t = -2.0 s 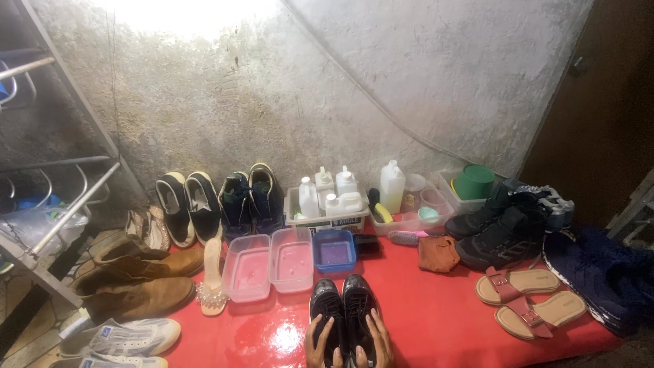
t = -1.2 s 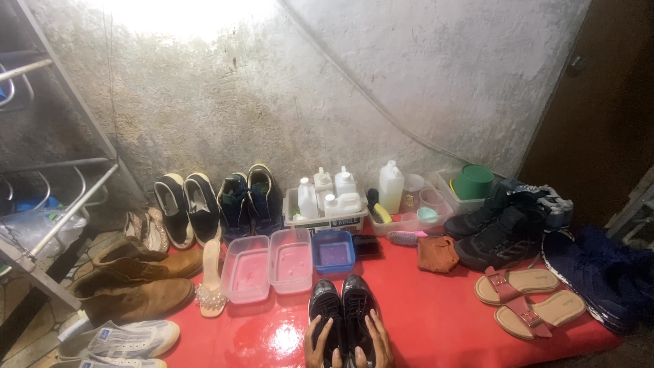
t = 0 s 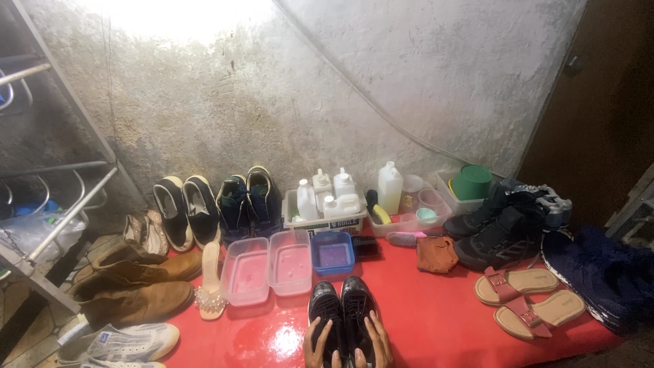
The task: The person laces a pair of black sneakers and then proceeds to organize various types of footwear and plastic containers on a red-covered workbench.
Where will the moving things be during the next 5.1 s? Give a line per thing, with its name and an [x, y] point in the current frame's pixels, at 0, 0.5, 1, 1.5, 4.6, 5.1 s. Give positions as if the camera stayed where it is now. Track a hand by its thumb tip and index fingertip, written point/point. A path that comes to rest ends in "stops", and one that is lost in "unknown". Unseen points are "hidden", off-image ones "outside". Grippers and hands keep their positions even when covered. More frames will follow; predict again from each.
right hand: [359, 347]/[366, 319] [360, 346]/[366, 319] [360, 347]/[366, 320] [358, 348]/[366, 320] [355, 345]/[348, 332] [353, 347]/[347, 332]

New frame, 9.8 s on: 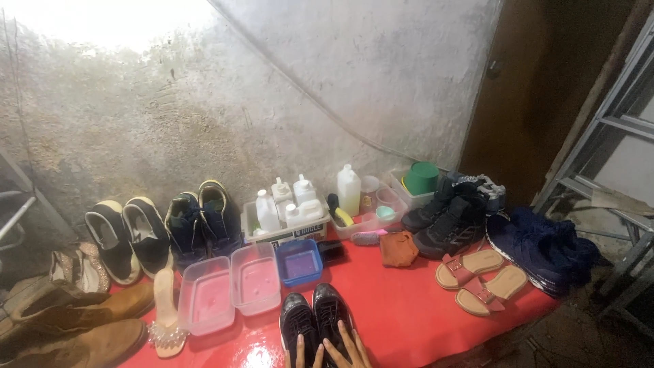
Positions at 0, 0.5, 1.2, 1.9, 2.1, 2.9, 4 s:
right hand: [334, 355]/[325, 341] [333, 364]/[321, 339] outside/[321, 336] outside/[320, 337] outside/[321, 337] outside/[321, 337] outside/[321, 337]

